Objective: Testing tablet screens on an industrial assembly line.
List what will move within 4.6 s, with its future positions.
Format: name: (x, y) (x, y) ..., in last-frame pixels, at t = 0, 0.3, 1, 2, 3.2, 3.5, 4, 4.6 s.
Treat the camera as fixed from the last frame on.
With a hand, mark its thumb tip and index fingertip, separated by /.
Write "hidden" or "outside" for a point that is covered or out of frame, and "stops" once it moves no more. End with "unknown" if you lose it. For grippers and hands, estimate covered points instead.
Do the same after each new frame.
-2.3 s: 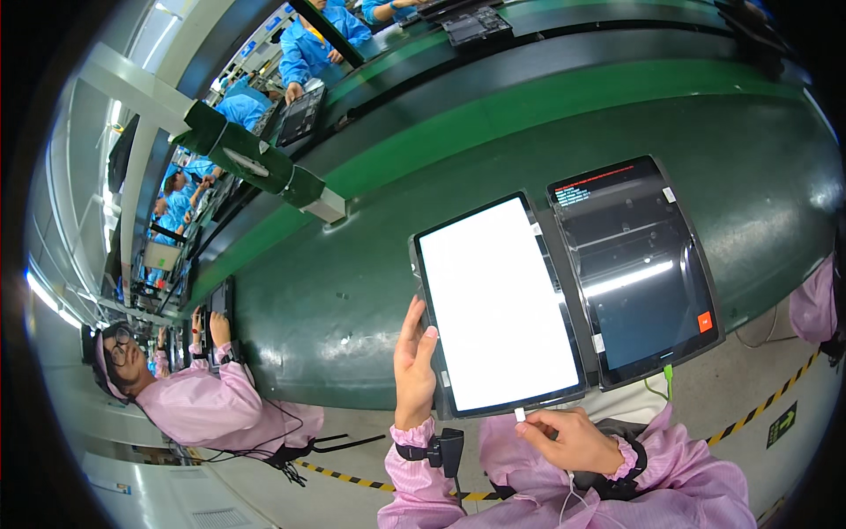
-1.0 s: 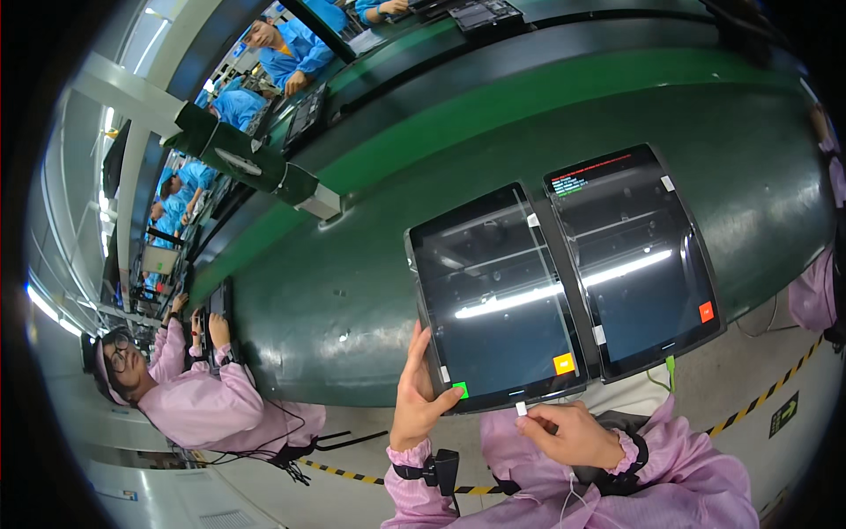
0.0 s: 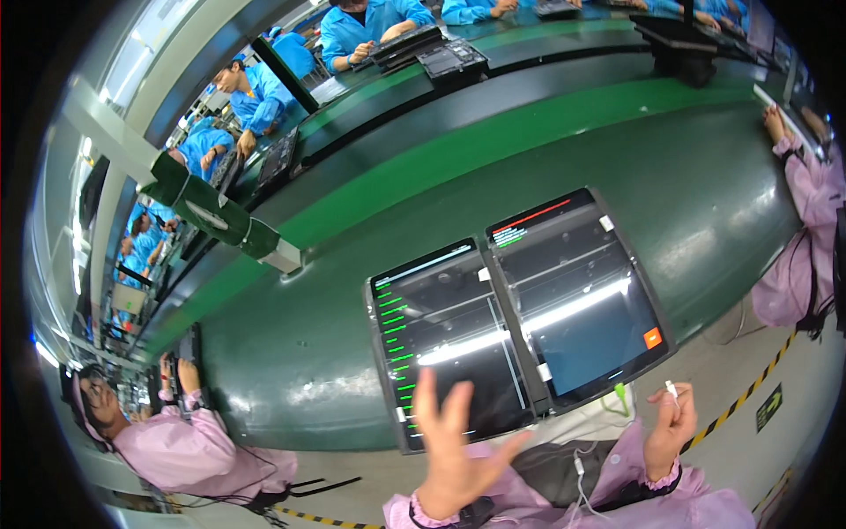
white cable: (671, 390) (628, 398) (722, 319) (510, 330) (524, 216) stops
green cable: (621, 393) (618, 391) (711, 309) (503, 319) (535, 208) stops
left hand: (522, 437)/(455, 383) (590, 404)/(593, 343) (529, 421)/(473, 381) (441, 334)/(400, 309) (506, 202)/(496, 202) stops
right hand: (652, 398)/(655, 410) (616, 406)/(630, 416) (709, 319)/(705, 338) (516, 337)/(530, 351) (535, 222)/(542, 226) stops

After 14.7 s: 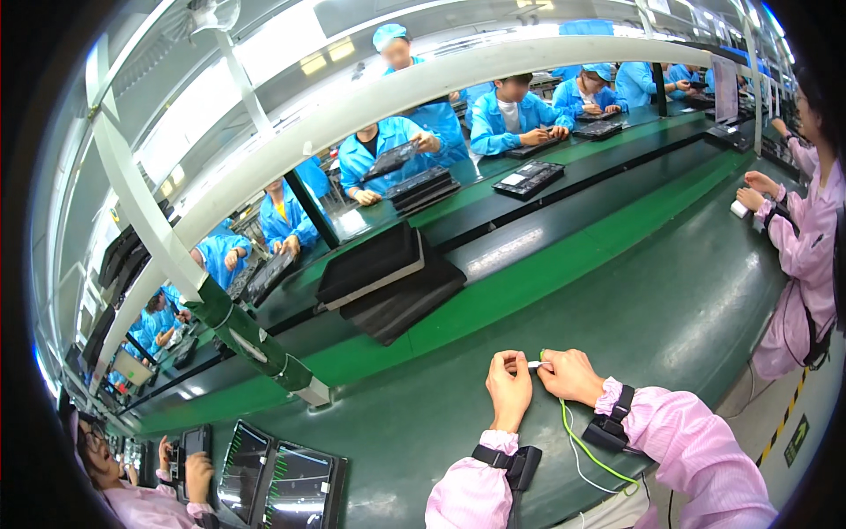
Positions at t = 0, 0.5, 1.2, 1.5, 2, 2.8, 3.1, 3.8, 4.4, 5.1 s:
white cable: (535, 364) (534, 364) (534, 365) (536, 364) (536, 364) (536, 364) (538, 362) (538, 362) (540, 361) (583, 475)
green cable: (543, 354) (542, 355) (542, 355) (544, 355) (544, 355) (544, 355) (545, 353) (545, 354) (544, 353) (598, 460)

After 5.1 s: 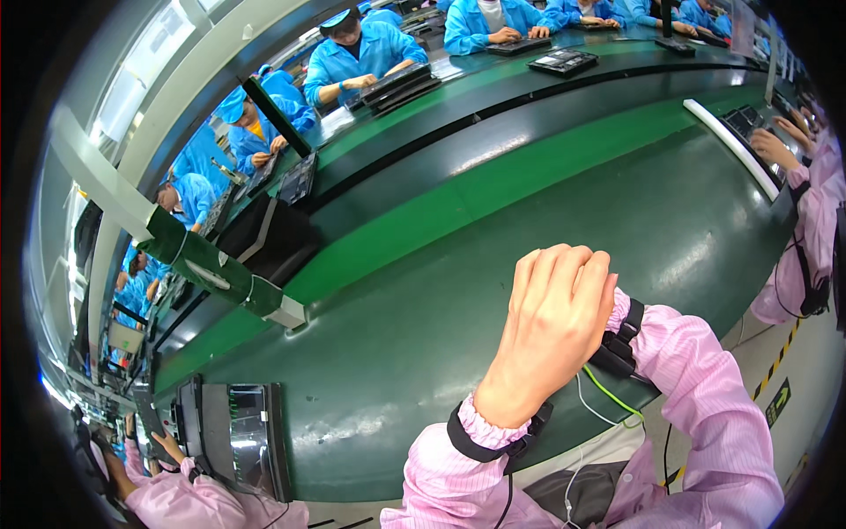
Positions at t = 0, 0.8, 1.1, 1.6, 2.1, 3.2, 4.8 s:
white cable: (586, 403) (536, 265) stops
green cable: (601, 387) (539, 255) (593, 378) (574, 351) (541, 255) stops
left hand: (606, 281)/(603, 258) (571, 283)/(542, 218) (561, 277)/(527, 223) (525, 264)/(472, 232) (452, 253)/(416, 254) (458, 248)/(458, 275) (462, 249)/(460, 275)
right hand: (531, 283)/(537, 279) (539, 268)/(549, 272) (537, 274)/(547, 276) (539, 268)/(548, 273) (544, 269)/(552, 273) stops

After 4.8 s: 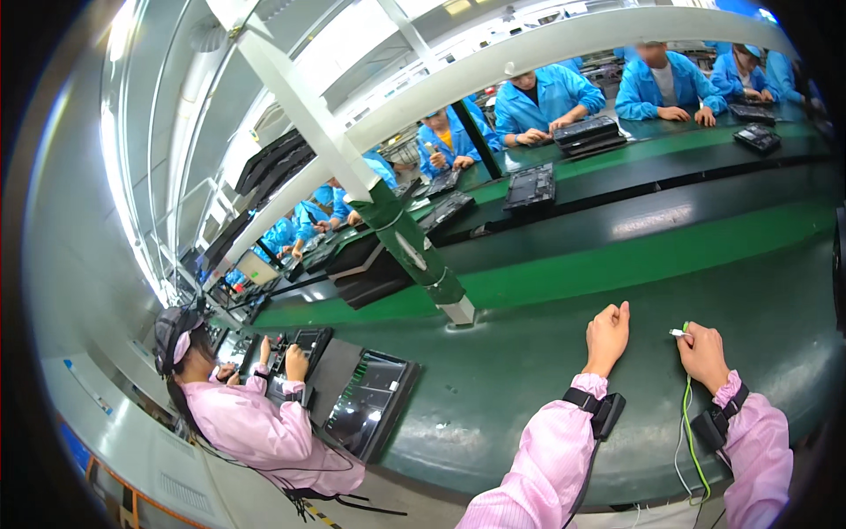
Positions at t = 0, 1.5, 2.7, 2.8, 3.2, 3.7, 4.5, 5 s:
left hand: (626, 303)/(617, 325) (515, 479)/(550, 376) (449, 415)/(457, 385) (434, 423)/(442, 393) (447, 429)/(458, 401) (515, 415)/(530, 389) (548, 450)/(563, 431) (494, 499)/(525, 480)

